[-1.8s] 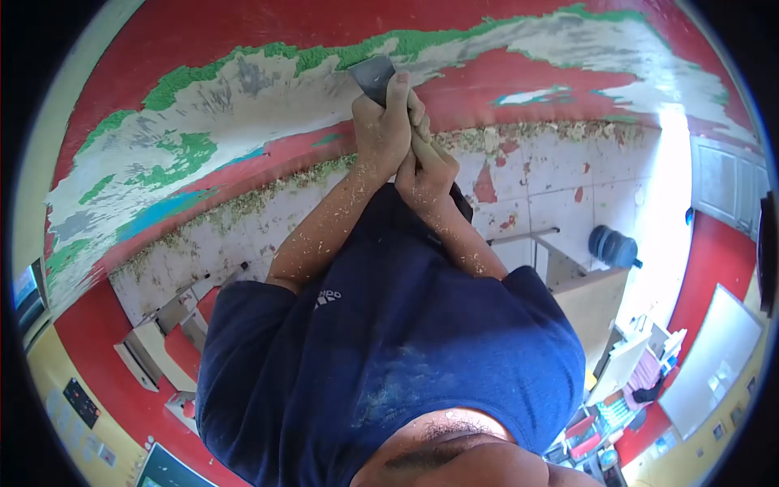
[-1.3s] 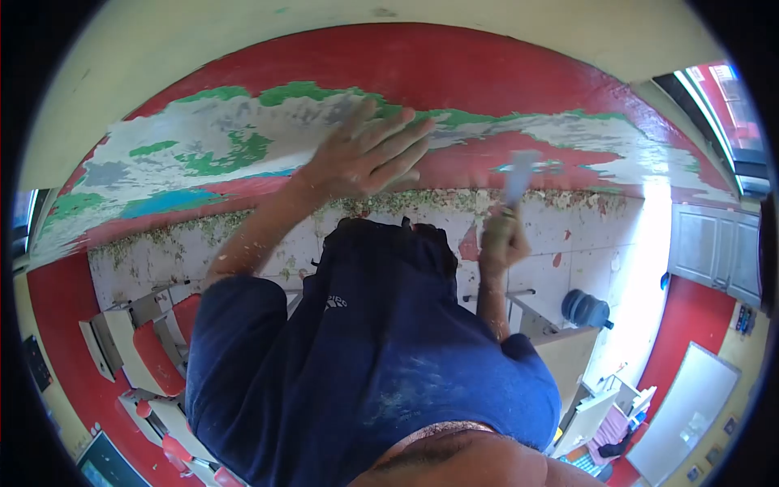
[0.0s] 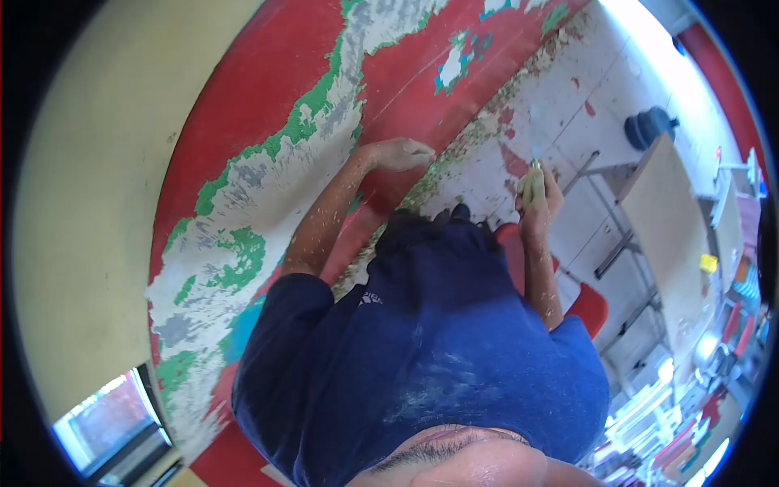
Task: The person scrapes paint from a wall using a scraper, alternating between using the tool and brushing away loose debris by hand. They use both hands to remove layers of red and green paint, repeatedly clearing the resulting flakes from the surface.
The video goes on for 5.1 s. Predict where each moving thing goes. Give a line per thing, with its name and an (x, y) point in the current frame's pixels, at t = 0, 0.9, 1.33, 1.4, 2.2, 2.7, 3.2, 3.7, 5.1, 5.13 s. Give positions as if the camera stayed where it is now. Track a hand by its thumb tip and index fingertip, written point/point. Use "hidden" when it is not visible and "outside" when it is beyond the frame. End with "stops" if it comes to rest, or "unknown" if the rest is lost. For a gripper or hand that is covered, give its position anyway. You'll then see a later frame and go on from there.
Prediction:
metal paint scraper: (536, 161) (402, 139) (316, 166) (309, 161) (299, 156) (298, 145) (306, 147) (296, 163) (281, 174) (279, 169)
left hand: (428, 161)/(427, 149) (349, 152)/(371, 140) (313, 150)/(338, 166) (308, 148)/(332, 165) (304, 140)/(323, 151) (306, 134)/(321, 152) (314, 137)/(327, 151) (302, 145)/(315, 157) (283, 152)/(302, 170) (282, 149)/(300, 167)
right hand: (539, 170)/(531, 157) (411, 169)/(410, 138) (327, 203)/(328, 172) (322, 202)/(323, 171) (314, 194)/(312, 181) (316, 193)/(313, 179) (325, 192)/(322, 180) (316, 198)/(312, 186) (305, 206)/(299, 191) (305, 204)/(298, 188)

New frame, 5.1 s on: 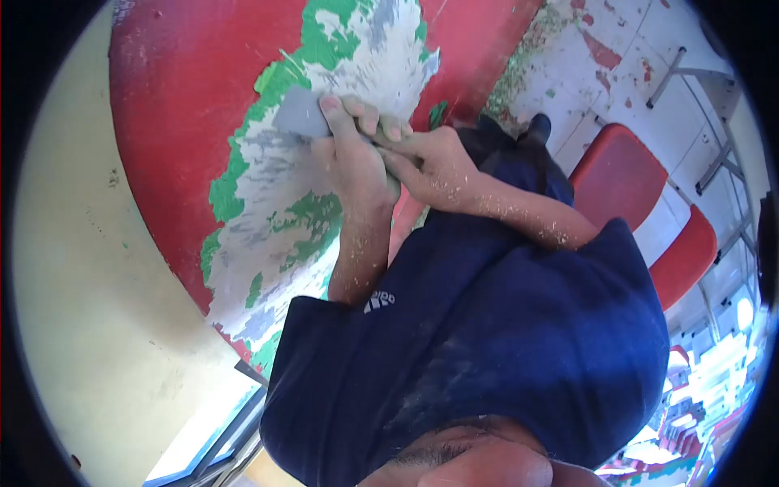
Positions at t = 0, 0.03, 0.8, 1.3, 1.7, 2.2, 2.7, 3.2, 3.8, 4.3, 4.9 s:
metal paint scraper: (323, 122) (316, 116) (337, 104) (344, 116) (343, 118) (345, 77) (354, 77) (357, 86) (353, 106) (340, 69) (329, 42)
left hand: (312, 90)/(353, 107) (307, 87)/(349, 103) (341, 78)/(377, 98) (348, 87)/(379, 104) (345, 94)/(377, 113) (352, 56)/(383, 77) (363, 46)/(394, 70) (367, 66)/(394, 91) (358, 85)/(388, 104) (353, 54)/(383, 78) (337, 23)/(376, 47)
right hand: (376, 155)/(359, 135) (374, 152)/(357, 131) (397, 142)/(388, 130) (400, 153)/(392, 141) (396, 151)/(392, 142) (398, 119)/(389, 110) (407, 115)/(395, 98) (414, 132)/(406, 125) (408, 140)/(404, 136) (403, 115)/(392, 104) (395, 96)/(380, 71)

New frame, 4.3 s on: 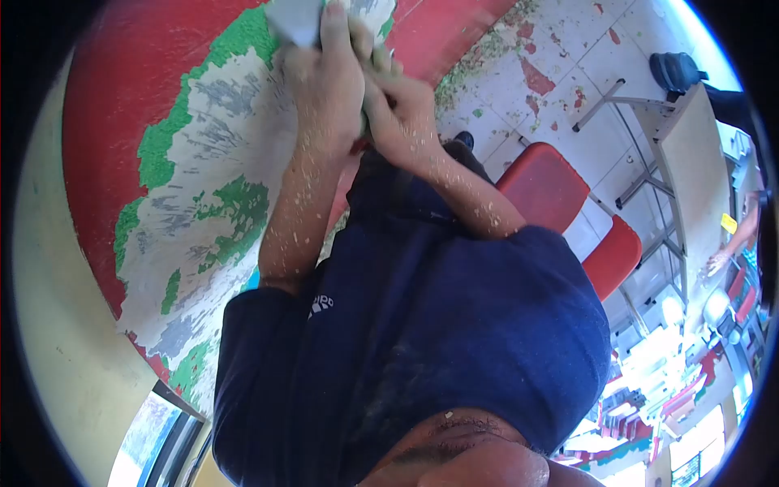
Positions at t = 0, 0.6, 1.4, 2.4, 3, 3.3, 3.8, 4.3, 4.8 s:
metal paint scraper: (314, 37) (318, 5) (309, 43) (302, 37) (300, 9) outside (303, 50) (281, 24) (277, 45)
left hand: (337, 22)/(359, 51) outside/(366, 17) outside/(352, 34) (316, 10)/(349, 38) outside/(353, 25) outside/(347, 8) (312, 12)/(344, 47) outside/(334, 25) (282, 11)/(321, 35)
right hand: (363, 97)/(352, 85) (363, 75)/(353, 47) (352, 91)/(341, 57) (357, 101)/(345, 80) (351, 82)/(340, 43) (351, 68)/(333, 28) (352, 98)/(336, 54) (341, 92)/(323, 53) (339, 98)/(319, 58)

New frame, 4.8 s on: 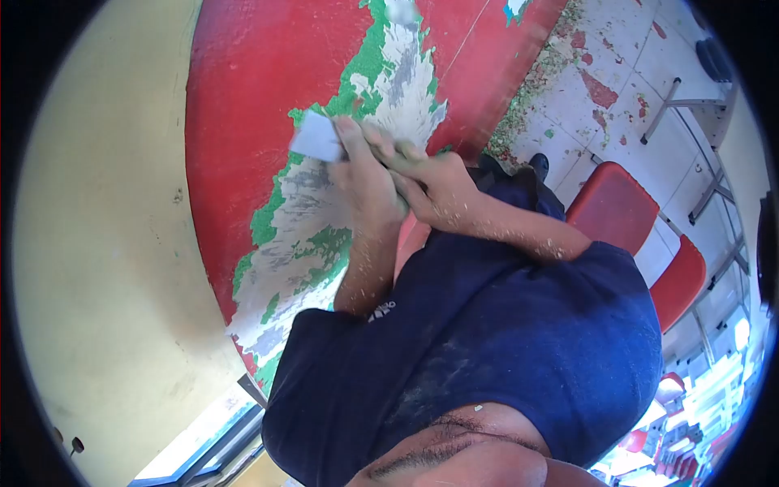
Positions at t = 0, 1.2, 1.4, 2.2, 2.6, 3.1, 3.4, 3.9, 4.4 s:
metal paint scraper: (337, 145) (358, 138) (351, 137) (328, 151) (299, 149) (567, 153) (589, 211) (593, 222) (410, 162)
left hand: (333, 120)/(367, 134) (357, 108)/(386, 128) (349, 107)/(380, 124) (326, 127)/(361, 141) (300, 139)/(332, 136) (407, 119)/(400, 76) (355, 133)/(319, 100) (350, 120)/(285, 108) (401, 147)/(442, 128)
right hand: (392, 177)/(372, 149) (411, 169)/(393, 142) (403, 165)/(386, 136) (390, 181)/(366, 150) (376, 177)/(347, 137) (571, 178)/(577, 140) (584, 242)/(597, 209) (596, 222)/(607, 184) (445, 212)/(440, 165)

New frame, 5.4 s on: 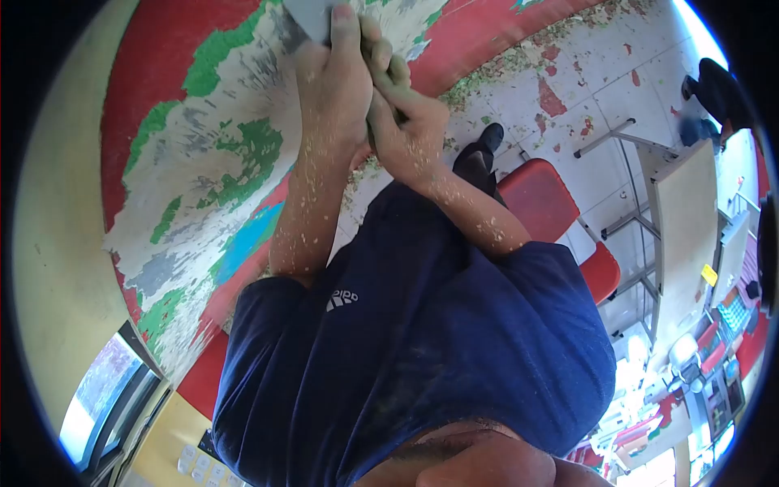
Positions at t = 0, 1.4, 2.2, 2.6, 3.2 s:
metal paint scraper: (326, 34) (299, 24) (306, 44) (302, 53) (254, 66)
left hand: (344, 5)/(375, 34) outside/(347, 12) (314, 17)/(348, 41) (311, 25)/(344, 51) (268, 37)/(302, 64)
right hand: (368, 94)/(365, 67) (358, 83)/(346, 51) (364, 105)/(356, 79) (359, 116)/(351, 93) (332, 122)/(320, 88)

